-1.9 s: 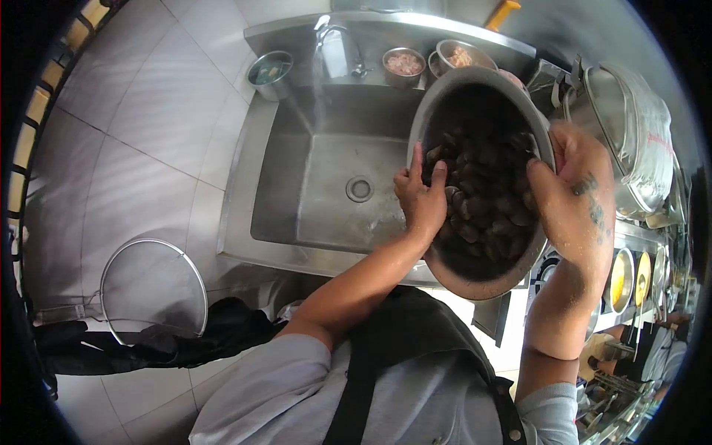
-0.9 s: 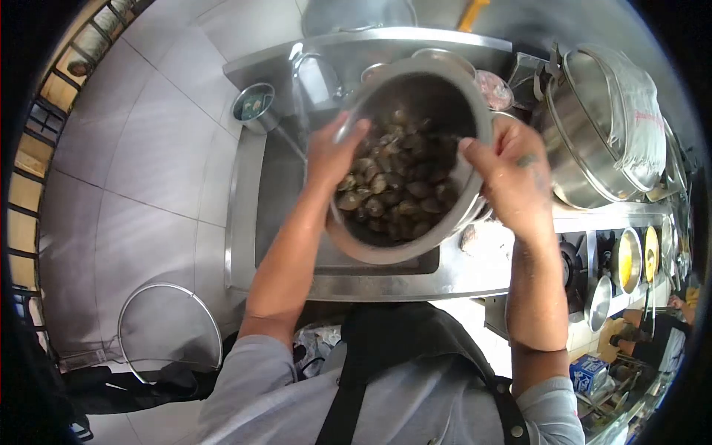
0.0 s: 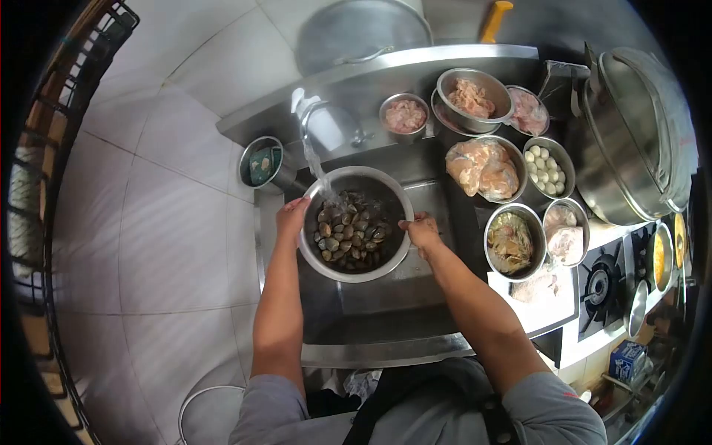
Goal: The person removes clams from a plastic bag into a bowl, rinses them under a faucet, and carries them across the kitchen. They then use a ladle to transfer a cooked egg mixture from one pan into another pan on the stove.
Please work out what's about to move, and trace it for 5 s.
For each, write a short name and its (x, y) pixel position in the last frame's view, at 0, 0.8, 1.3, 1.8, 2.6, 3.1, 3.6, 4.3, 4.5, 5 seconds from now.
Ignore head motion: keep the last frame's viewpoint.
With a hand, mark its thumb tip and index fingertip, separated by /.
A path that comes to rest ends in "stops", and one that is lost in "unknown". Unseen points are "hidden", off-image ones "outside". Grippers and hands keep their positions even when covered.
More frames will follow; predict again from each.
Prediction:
large steel bowl of clams: (355, 224) (370, 236) (372, 222) stops
left hand: (307, 194)/(305, 198) (331, 224)/(331, 233) (372, 233)/(352, 229) (341, 213)/(345, 212) (359, 158)/(346, 158) (375, 133)/(348, 129) (376, 136)/(355, 131) (370, 134)/(362, 133) (369, 129)/(350, 138) (374, 125)/(353, 133)
right hand: (402, 220)/(408, 215) (404, 226)/(404, 223) (410, 271)/(412, 266) (438, 289)/(437, 279) (448, 311)/(449, 293) (474, 318)/(473, 304) (477, 320)/(477, 304) (515, 324)/(516, 315) (548, 319)/(551, 313) (545, 311)/(545, 320)

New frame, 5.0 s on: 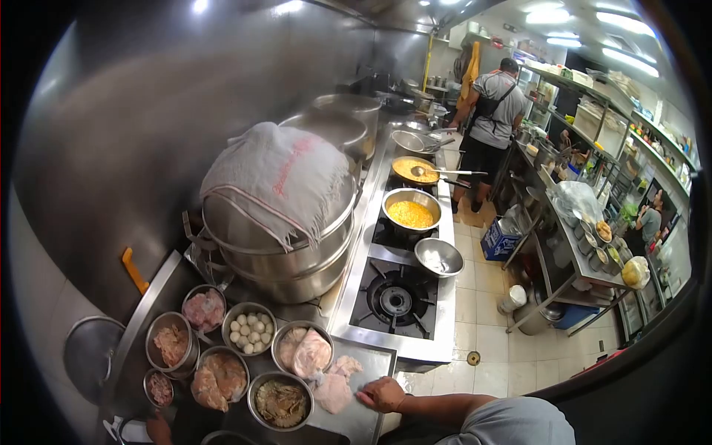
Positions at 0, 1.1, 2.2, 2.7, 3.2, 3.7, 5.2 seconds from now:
large steel bowl of clams: (228, 439) (228, 439) (228, 439) (228, 439) (228, 439) (228, 439) outside
left hand: (156, 407)/(155, 420) (158, 409)/(156, 415) (157, 415)/(161, 425) (157, 418)/(159, 420) (153, 413)/(159, 423) (156, 415)/(155, 420) outside
right hand: (360, 392)/(370, 392) (358, 395)/(367, 393) (352, 394)/(362, 395) (351, 395)/(361, 396) (350, 395)/(360, 396) (352, 399)/(363, 400) outside

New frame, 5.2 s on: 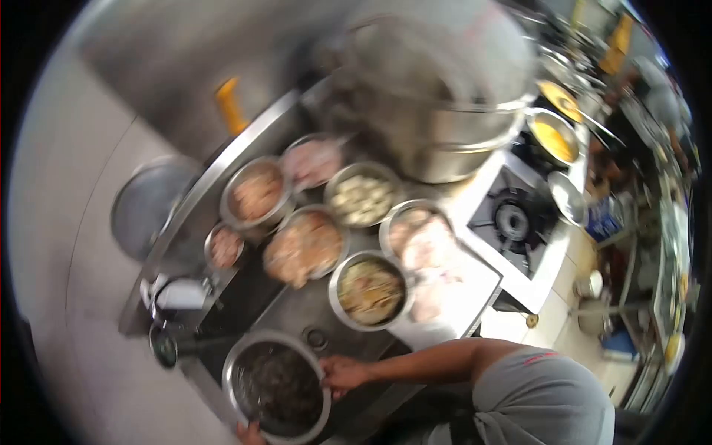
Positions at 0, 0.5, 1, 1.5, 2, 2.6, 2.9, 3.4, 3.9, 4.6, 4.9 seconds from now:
large steel bowl of clams: (277, 388) (413, 362) (572, 277) (643, 203) (664, 210) (658, 183) (655, 174) (645, 166) (640, 163) (625, 160) (622, 157)

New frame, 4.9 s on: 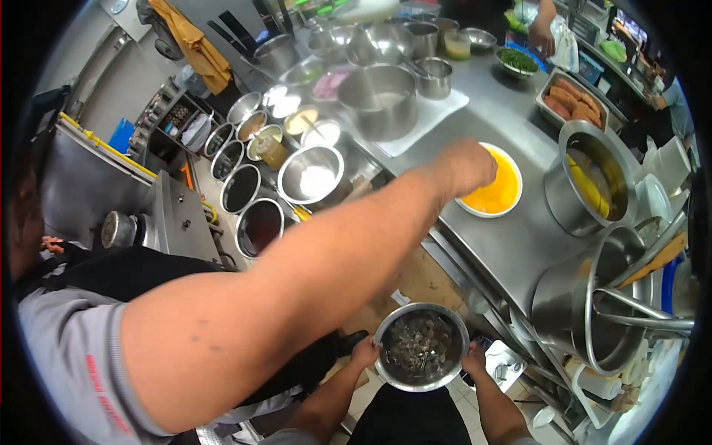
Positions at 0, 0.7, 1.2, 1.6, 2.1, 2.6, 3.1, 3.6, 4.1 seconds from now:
large steel bowl of clams: (421, 347) (422, 337) (411, 317) (394, 294) (376, 265) hidden hidden hidden hidden
left hand: (381, 342)/(377, 337) (391, 335)/(390, 335) (385, 310)/(384, 310) (378, 287)/(371, 277) (392, 355)/(390, 344) (394, 403)/(390, 392) outside unknown
right hand: (461, 351)/(466, 345) (454, 342)/(457, 338) (435, 331)/(436, 326) (408, 313)/(411, 307) (377, 282)/(380, 276) (384, 379)/(387, 375) (469, 378)/(471, 377) outside outside

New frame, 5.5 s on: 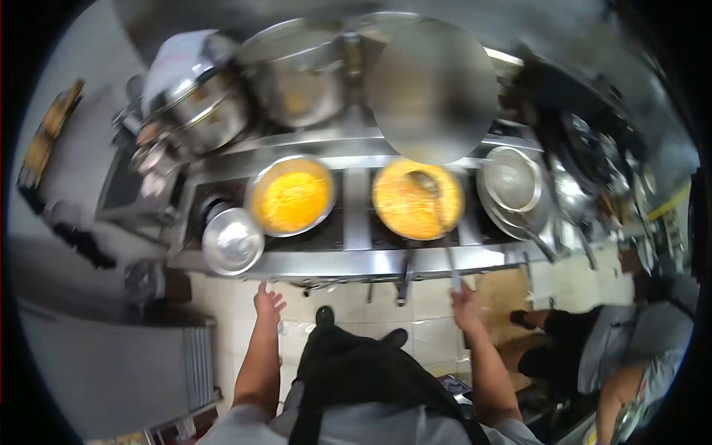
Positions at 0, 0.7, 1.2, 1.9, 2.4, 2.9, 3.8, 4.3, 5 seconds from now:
small empty steel bowl: (233, 241) (206, 234) (146, 200) (150, 193) stops
long-handled metal ladle: (445, 231) (373, 237) (370, 243) (369, 255) (429, 243) (455, 233) (439, 250) (411, 267) (290, 232)
frying pan with black handle: (417, 199) (417, 199) (417, 199) (417, 199) (417, 199) (417, 198) (410, 216) (384, 229) (282, 184)
left hand: (267, 277)/(269, 282) (199, 257)/(200, 253) (148, 211)/(153, 211) (225, 254)/(227, 255) (394, 275)/(396, 280) (419, 259)/(415, 270) (384, 294)/(381, 288) (339, 316)/(336, 310) (230, 273)/(229, 267)
right hand: (453, 287)/(455, 281) (386, 288)/(387, 296) (375, 298)/(391, 293) (363, 314)/(371, 313) (415, 297)/(429, 289) (447, 284)/(458, 274) (429, 310)/(437, 299) (402, 344)/(413, 330) (284, 305)/(297, 294)

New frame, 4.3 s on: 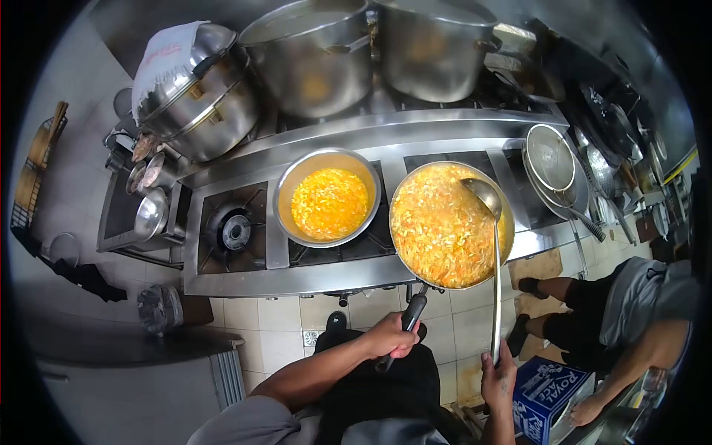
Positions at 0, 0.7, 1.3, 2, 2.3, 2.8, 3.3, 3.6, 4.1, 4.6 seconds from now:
long-handled metal ladle: (496, 267) (366, 243) (317, 241) (338, 224) (330, 206) (328, 253) (333, 256) (331, 218) (332, 266) (335, 225)
frying pan with black handle: (451, 225) (318, 183) (279, 170) (278, 170) (280, 168) (282, 166) (281, 161) (285, 163) (285, 153) (294, 147)
left hand: (419, 336)/(413, 330) (273, 307)/(269, 299) (253, 276)/(249, 269) (252, 272)/(250, 265) (251, 272)/(249, 266) (255, 266)/(253, 261) (246, 266)/(243, 262) (247, 267)/(245, 263) (247, 261)/(245, 258) (243, 262)/(241, 260)
right hand: (488, 353)/(497, 335) (354, 339)/(366, 321) (315, 320)/(329, 302) (340, 295)/(352, 277) (344, 272)/(356, 254) (333, 326)/(344, 310) (340, 338)/(353, 318) (345, 284)/(356, 267) (339, 349)/(352, 331) (348, 299)/(362, 277)

